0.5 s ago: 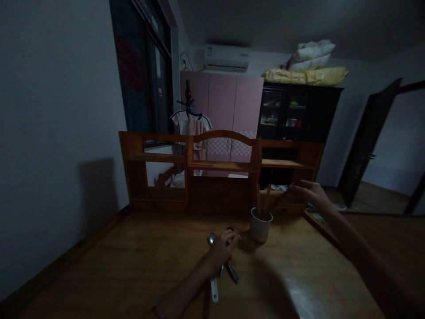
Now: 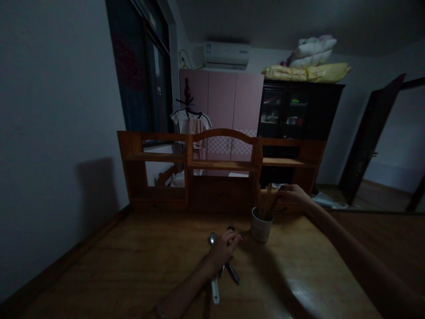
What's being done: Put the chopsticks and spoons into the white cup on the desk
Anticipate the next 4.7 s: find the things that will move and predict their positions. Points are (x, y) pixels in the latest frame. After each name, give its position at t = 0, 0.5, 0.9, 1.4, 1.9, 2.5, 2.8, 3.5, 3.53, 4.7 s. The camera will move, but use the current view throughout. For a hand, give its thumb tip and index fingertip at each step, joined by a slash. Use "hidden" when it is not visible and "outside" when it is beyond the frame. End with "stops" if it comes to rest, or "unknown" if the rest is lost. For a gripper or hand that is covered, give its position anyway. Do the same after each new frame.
long slim metal spoon: (222, 269) (222, 269) (222, 269) (222, 269) (230, 245) (230, 243) (230, 241) (234, 234) (234, 234) (238, 226)
left hand: (240, 236)/(243, 243) (240, 236)/(243, 243) (224, 225)/(226, 226) (231, 236)/(226, 235) (230, 241)/(228, 243) (229, 237)/(229, 238) (229, 235)/(230, 237) (233, 228)/(231, 231) (233, 228)/(231, 230) (237, 231)/(236, 232)
right hand: (278, 192)/(280, 194) (274, 196)/(276, 200) (299, 186)/(301, 179) (247, 237)/(250, 246) (242, 244)/(246, 253) stops

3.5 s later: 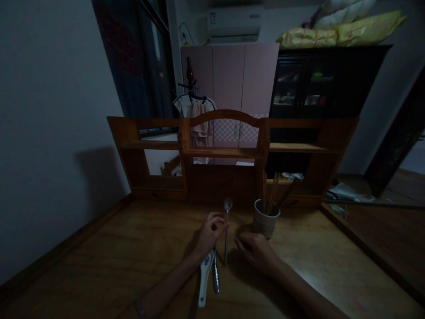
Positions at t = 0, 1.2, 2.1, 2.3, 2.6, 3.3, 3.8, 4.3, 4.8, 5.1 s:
long slim metal spoon: (226, 231) (229, 225) (228, 226) (228, 226) (229, 226) (232, 238) (286, 158) (265, 198) (261, 202) (258, 205)
left hand: (229, 223)/(227, 225) (232, 228)/(230, 229) (230, 227)/(229, 228) (230, 227)/(229, 227) (230, 226)/(230, 227) (235, 237)/(237, 239) (227, 228)/(230, 239) (227, 227)/(229, 239) (225, 224)/(227, 237) (226, 224)/(226, 235)
right hand: (238, 241)/(244, 251) (238, 241)/(242, 251) (238, 241)/(242, 251) (238, 241)/(241, 252) (239, 240)/(242, 249) (232, 223)/(233, 220) (294, 148)/(292, 147) (268, 180)/(265, 175) (254, 191)/(251, 187) (251, 196)/(248, 195)

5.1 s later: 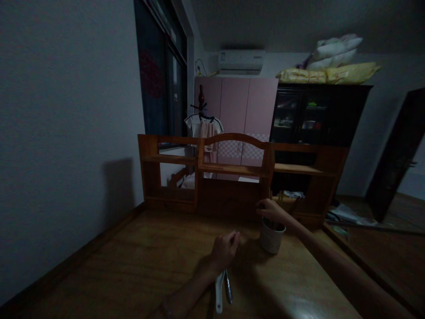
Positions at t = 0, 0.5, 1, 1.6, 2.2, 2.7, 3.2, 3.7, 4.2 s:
wide metal spoon: (226, 277) (226, 277) (226, 277) (226, 268) (239, 253) (243, 248) (246, 244) (300, 212) (282, 214)
left hand: (239, 234)/(239, 246) (238, 232)/(240, 245) (237, 231)/(238, 243) (226, 244)/(228, 232) (234, 234)/(236, 232) (232, 231)/(236, 232) (236, 229)/(237, 234) (226, 222)/(235, 229) (229, 225)/(235, 233)
right hand: (259, 211)/(256, 210) (256, 207)/(256, 204) (256, 205)/(260, 199) (245, 250)/(240, 239) (242, 255)/(240, 241) (244, 251)/(244, 254) (248, 247)/(247, 250) (291, 217)/(290, 214) (280, 216)/(280, 217)

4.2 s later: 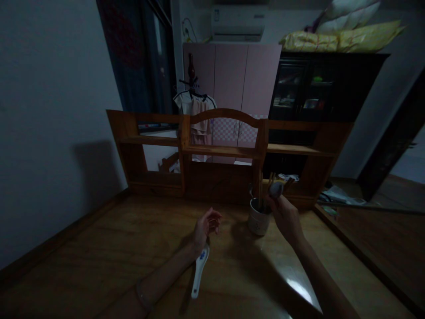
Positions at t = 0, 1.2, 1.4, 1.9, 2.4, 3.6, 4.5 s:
wide metal spoon: (270, 198) (258, 207) stops
white ceramic spoon: (199, 269) (199, 269) (199, 269) (199, 269) (199, 269) (204, 260) (221, 231)
left hand: (212, 210)/(220, 217) (215, 214)/(220, 221) (215, 214)/(220, 221) (215, 213)/(221, 221) (218, 237)/(214, 238) (227, 226)/(218, 241) (212, 210)/(221, 223)
right hand: (269, 200)/(269, 201) (256, 208)/(258, 211) (254, 210)/(254, 209) (261, 210)/(269, 195) (226, 244)/(219, 240) (222, 252)/(215, 245) (234, 234)/(231, 232)

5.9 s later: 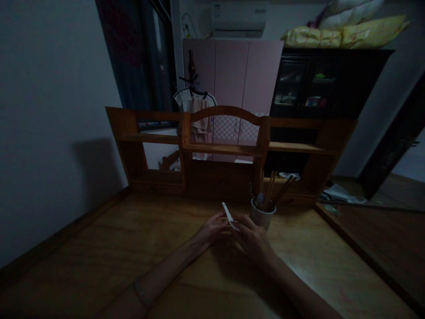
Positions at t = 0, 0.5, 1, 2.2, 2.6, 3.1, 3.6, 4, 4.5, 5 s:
white ceramic spoon: (230, 219) (229, 218) (230, 218) (228, 217) (229, 217) (251, 207) (286, 198) (297, 198) (273, 203) (266, 207)
left hand: (228, 222)/(231, 216) (228, 222)/(229, 213) (228, 221)/(231, 213) (226, 219)/(229, 212) (225, 217)/(231, 218) (224, 216)/(233, 222) (226, 218)/(235, 224) (227, 221)/(236, 226) stops
right hand: (235, 231)/(229, 223) (234, 233)/(228, 221) (233, 233)/(228, 222) (234, 232)/(227, 222) (237, 229)/(233, 225) (259, 223)/(260, 213) (287, 203)/(304, 194) (294, 197)/(315, 186) (272, 202)/(281, 192) (262, 208)/(267, 201)

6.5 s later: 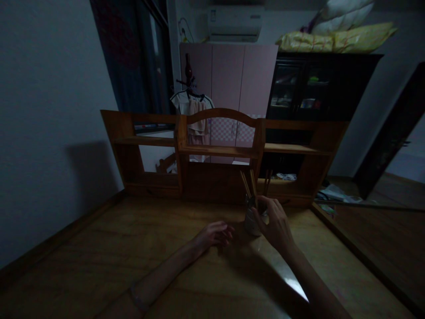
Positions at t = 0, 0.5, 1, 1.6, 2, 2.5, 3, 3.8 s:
white ceramic spoon: (260, 211) (260, 206) (260, 202) (265, 207) stops
left hand: (227, 225)/(232, 230) (227, 226)/(232, 231) (227, 226)/(233, 231) (227, 226)/(233, 232) (227, 227)/(233, 232) (222, 222)/(226, 228) (213, 218)/(209, 225) (212, 223)/(206, 228)
right hand: (256, 210)/(258, 201) (251, 214)/(249, 200) (267, 203)/(262, 200) (270, 201)/(272, 201) (281, 201)/(283, 194) (279, 207)/(270, 207) (275, 210)/(270, 215) (282, 263)/(285, 279)

